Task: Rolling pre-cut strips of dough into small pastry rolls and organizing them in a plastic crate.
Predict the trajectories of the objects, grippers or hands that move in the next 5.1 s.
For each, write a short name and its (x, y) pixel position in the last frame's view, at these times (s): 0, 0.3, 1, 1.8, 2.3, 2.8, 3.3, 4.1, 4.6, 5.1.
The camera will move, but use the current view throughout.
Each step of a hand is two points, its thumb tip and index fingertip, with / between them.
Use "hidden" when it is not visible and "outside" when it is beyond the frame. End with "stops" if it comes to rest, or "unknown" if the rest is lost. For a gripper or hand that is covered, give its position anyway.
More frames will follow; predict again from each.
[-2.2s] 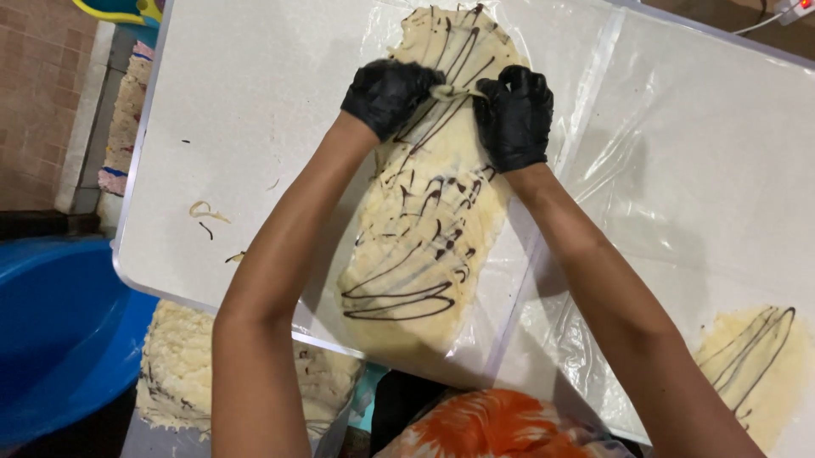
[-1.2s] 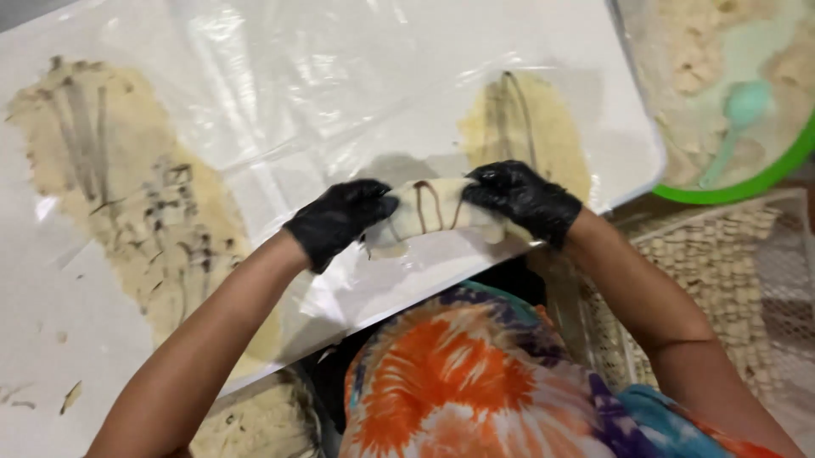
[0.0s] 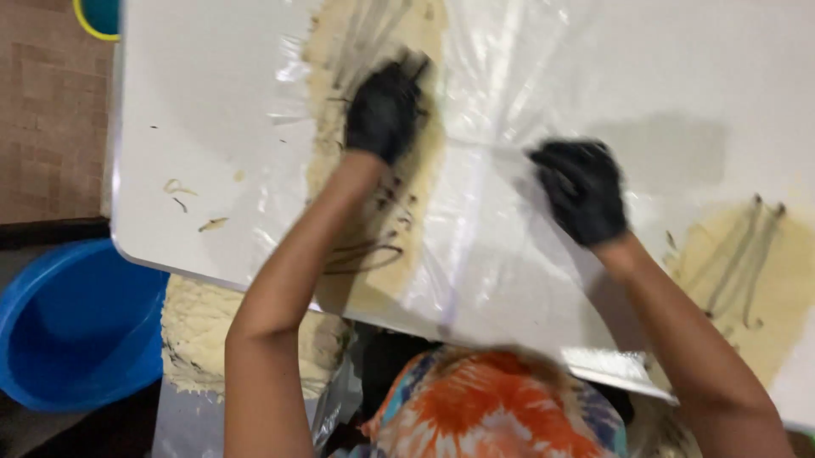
chocolate-striped dough sheet: (372, 36) (372, 36) (372, 36) (372, 36) (372, 36) (362, 31) (357, 32) (351, 23) (395, 51) (395, 109)
left hand: (425, 94)/(432, 62) (373, 9)/outside (380, 1)/outside outside (370, 2)/outside (376, 2)/outside (373, 2)/outside (339, 17)/(343, 27) (410, 70)/(407, 52) (378, 144)/(389, 119)
right hand: (544, 165)/(533, 152) outside outside outside outside outside outside (376, 21)/(368, 19) (401, 62)/(397, 44) (432, 122)/(418, 106)

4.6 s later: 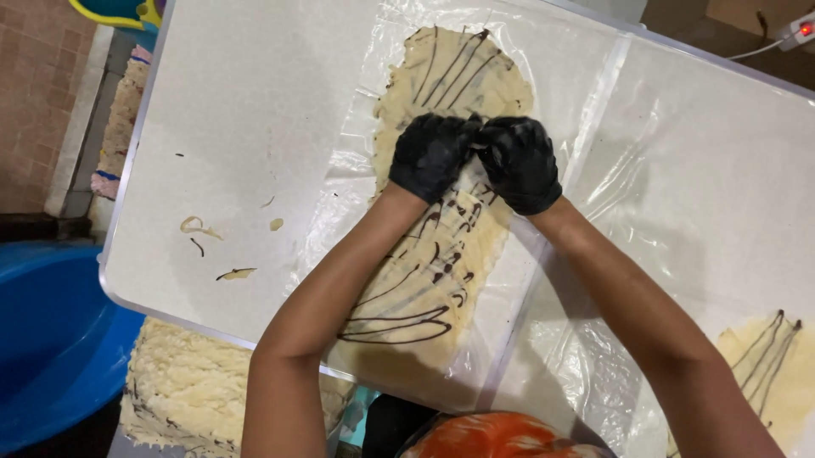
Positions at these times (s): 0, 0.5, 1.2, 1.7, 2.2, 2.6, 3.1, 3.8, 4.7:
chocolate-striped dough sheet: (471, 130) (470, 191) (613, 351) outside outside (778, 335) stops
left hand: (477, 147)/(474, 127) (446, 223)/(467, 203) (598, 329)/(581, 353) (709, 453)/(714, 421) outside (676, 443)/(707, 398) (420, 238)/(417, 195) (422, 144)/(430, 120) (433, 156)/(428, 113)
right hand: (483, 146)/(483, 129) (510, 213)/(498, 195) (686, 362)/(686, 353) outside outside (795, 455)/(794, 428) (479, 243)/(481, 216) (452, 153)/(450, 144) (462, 164)/(453, 146)

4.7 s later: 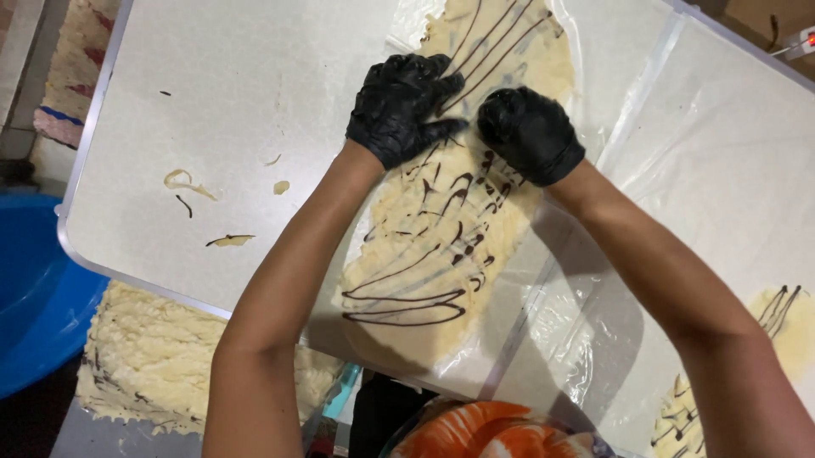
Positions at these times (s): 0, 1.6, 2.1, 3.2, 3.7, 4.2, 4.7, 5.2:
chocolate-striped dough sheet: (499, 53) hidden (743, 179) (567, 309) (626, 384) (726, 346) (751, 298) (751, 298)

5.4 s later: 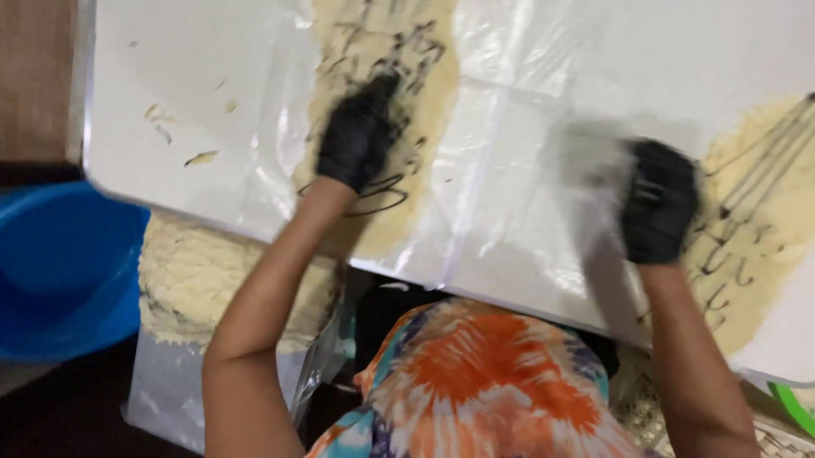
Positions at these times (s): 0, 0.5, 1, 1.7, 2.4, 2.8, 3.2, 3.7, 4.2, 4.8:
chocolate-striped dough sheet: (367, 204) (367, 204) (352, 203) (306, 266) (660, 251) outside (764, 137) stops
left hand: (399, 122)/(412, 92) (373, 155)/(378, 137) (391, 157)/(399, 111) (264, 300)/(273, 283) (661, 230)/(666, 221) outside (707, 178)/(729, 148) (383, 121)/(389, 72) (388, 135)/(389, 100) (378, 120)/(390, 83)
right hand: (624, 170)/(636, 149) (384, 169)/(386, 153) (372, 173)/(372, 169) (336, 302)/(335, 285) (732, 272)/(749, 259) outside (767, 213)/(781, 187) (477, 176)/(477, 149) (391, 147)/(397, 129) (398, 135)/(405, 136)

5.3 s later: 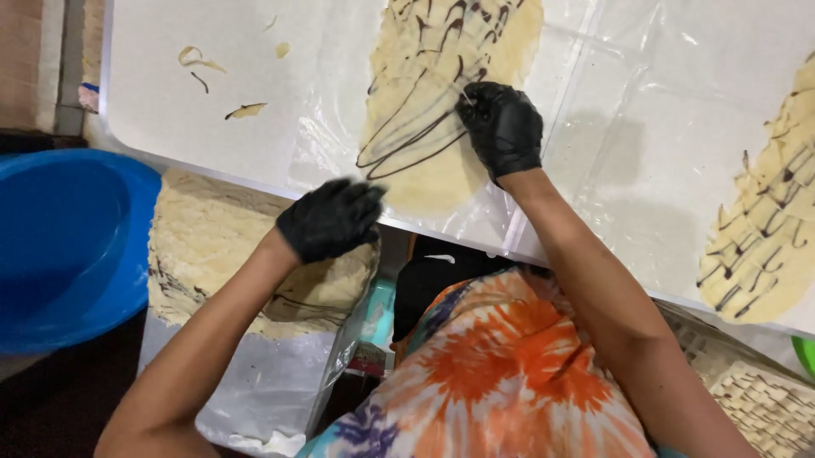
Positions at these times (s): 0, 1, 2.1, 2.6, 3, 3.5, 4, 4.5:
chocolate-striped dough sheet: (420, 140) (410, 184) outside outside stops
left hand: (379, 232)/(388, 199) (366, 221)/(376, 208) outside (641, 144)/(651, 110) (445, 79)/(459, 45) (450, 87)/(453, 50) (448, 61)/(465, 34) (284, 69)/(241, 14)
right hand: (464, 104)/(467, 88) (447, 226)/(447, 211) outside (799, 138)/(769, 122) (470, 94)/(485, 67) (479, 92)/(485, 91) (482, 95)/(488, 96) (473, 91)/(483, 74)

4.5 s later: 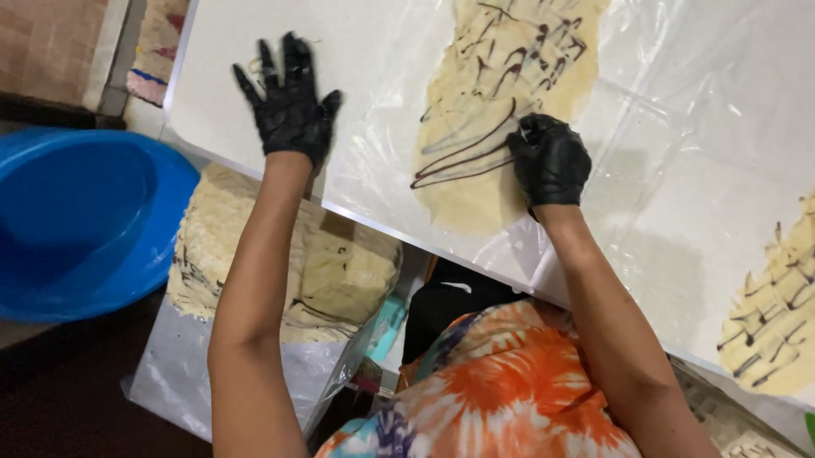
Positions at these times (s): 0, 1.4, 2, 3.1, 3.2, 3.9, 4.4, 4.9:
chocolate-striped dough sheet: (474, 159) (472, 164) (468, 170) (458, 269) (507, 291) outside outside outside
left hand: (336, 95)/(306, 42) (340, 68)/(302, 25) (505, 119)/(512, 78) (452, 268)/(455, 244) (485, 255)/(518, 231) outside outside (576, 118)/(600, 86)
right hand: (512, 137)/(523, 123) (527, 130)/(526, 132) (514, 141)/(522, 122) (524, 262)/(530, 242) (581, 261)/(590, 243) outside outside (702, 162)/(703, 145)

